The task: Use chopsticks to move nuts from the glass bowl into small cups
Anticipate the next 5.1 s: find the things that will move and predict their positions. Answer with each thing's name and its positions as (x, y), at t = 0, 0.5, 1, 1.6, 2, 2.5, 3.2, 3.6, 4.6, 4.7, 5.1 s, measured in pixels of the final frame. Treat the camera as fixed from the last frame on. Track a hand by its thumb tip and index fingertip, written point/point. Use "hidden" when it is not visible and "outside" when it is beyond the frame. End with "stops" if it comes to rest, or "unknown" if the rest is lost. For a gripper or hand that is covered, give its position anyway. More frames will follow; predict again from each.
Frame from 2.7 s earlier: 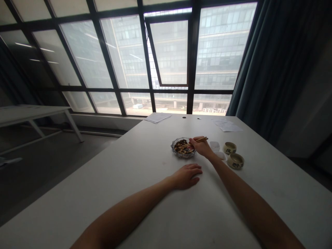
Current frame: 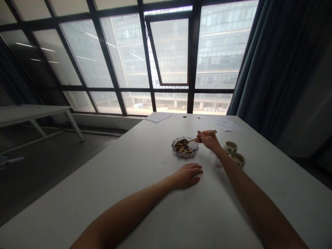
pair of wooden chopsticks: (203, 136) (230, 131) (228, 130) (197, 140) (196, 143) (206, 133) (228, 131) (223, 128) (196, 143) stops
small nut: (189, 142) (215, 142) hidden hidden hidden hidden hidden hidden hidden hidden hidden
small nut: hidden hidden hidden hidden hidden (190, 139) (216, 142) hidden hidden hidden hidden
right hand: (196, 131)/(198, 136) (222, 127)/(225, 130) (220, 126)/(222, 129) (188, 138)/(191, 145) (189, 140)/(190, 146) (198, 128)/(200, 134) (220, 129)/(223, 131) (215, 124)/(216, 128) (189, 140)/(191, 147) (189, 139)/(192, 146) (190, 139)/(192, 145)

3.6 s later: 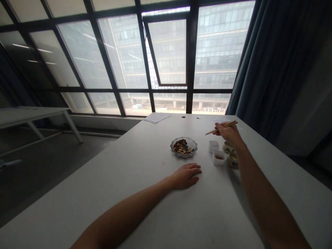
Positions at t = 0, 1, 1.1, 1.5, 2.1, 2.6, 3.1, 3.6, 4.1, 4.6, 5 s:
pair of wooden chopsticks: (222, 128) (195, 143) (195, 142) (196, 142) (197, 141) (198, 141) (205, 134) (227, 131) (211, 130) (197, 142) (198, 142)
small nut: hidden hidden hidden hidden hidden hidden (191, 141) (215, 142) hidden hidden hidden
right hand: (213, 124)/(215, 128) (188, 141)/(190, 148) (188, 139)/(190, 146) (189, 140)/(190, 145) (190, 137)/(191, 143) (189, 139)/(190, 144) (199, 129)/(200, 134) (219, 128)/(222, 131) (203, 127)/(204, 131) (189, 142)/(190, 146) (188, 141)/(190, 146)

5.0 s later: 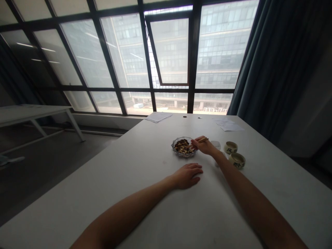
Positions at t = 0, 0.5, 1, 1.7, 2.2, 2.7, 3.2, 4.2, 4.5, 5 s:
pair of wooden chopsticks: (199, 142) (201, 138) (239, 126) (243, 139) (232, 126) (201, 140) (201, 141) (235, 130) (226, 134) (215, 129)
small nut: hidden (188, 144) (214, 138) (233, 156) hidden hidden hidden hidden hidden hidden
small nut: hidden hidden hidden hidden hidden hidden (191, 148) (217, 141) hidden hidden
right hand: (190, 141)/(192, 146) (194, 134)/(195, 140) (228, 122)/(228, 128) (231, 139)/(236, 138) (220, 122)/(222, 126) (192, 139)/(195, 143) (193, 137)/(195, 143) (226, 125)/(228, 130) (219, 130)/(221, 133) (207, 124)/(207, 129)

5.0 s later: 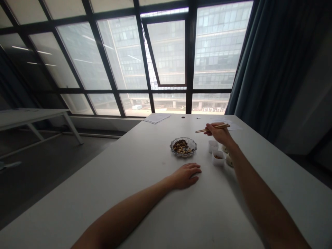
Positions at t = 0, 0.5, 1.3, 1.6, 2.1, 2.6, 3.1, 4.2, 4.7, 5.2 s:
pair of wooden chopsticks: (213, 129) (195, 142) (225, 128) (236, 134) (230, 135) (206, 131) (197, 141) (235, 131) (226, 136) (208, 132)
small tan nut: hidden hidden (206, 136) (220, 150) hidden hidden hidden hidden hidden hidden
right hand: (204, 124)/(205, 129) (186, 140)/(188, 145) (215, 123)/(217, 128) (223, 132)/(227, 135) (219, 135)/(223, 137) (198, 128)/(199, 133) (189, 140)/(191, 145) (226, 128)/(227, 132) (215, 134)/(220, 137) (199, 129)/(201, 134)

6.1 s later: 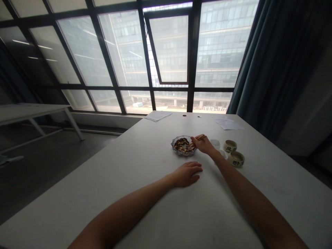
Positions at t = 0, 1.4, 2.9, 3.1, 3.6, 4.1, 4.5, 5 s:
pair of wooden chopsticks: (197, 140) (199, 140) (243, 137) (244, 136) (224, 126) (200, 139) (199, 140) (204, 134)
right hand: (189, 137)/(192, 144) (191, 136)/(193, 143) (231, 136)/(238, 137) (232, 134)/(239, 135) (213, 121)/(214, 127) (191, 136)/(195, 141) (190, 137)/(194, 142) (197, 130)/(199, 135)

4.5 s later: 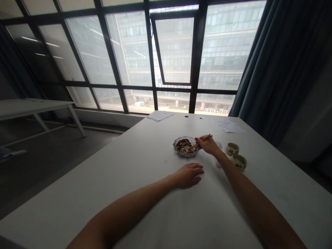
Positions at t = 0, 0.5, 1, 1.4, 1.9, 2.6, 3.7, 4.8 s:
pair of wooden chopsticks: (202, 141) (207, 136) (260, 137) (247, 141) (251, 139) (206, 137) (202, 141) (205, 140)
small nut: hidden (190, 143) (238, 153) (237, 158) hidden hidden hidden hidden
right hand: (193, 138)/(196, 143) (200, 131)/(202, 137) (246, 132)/(250, 135) (234, 142)/(239, 141) (239, 138)/(243, 139) (198, 133)/(202, 139) (194, 138)/(197, 143) (197, 136)/(198, 141)

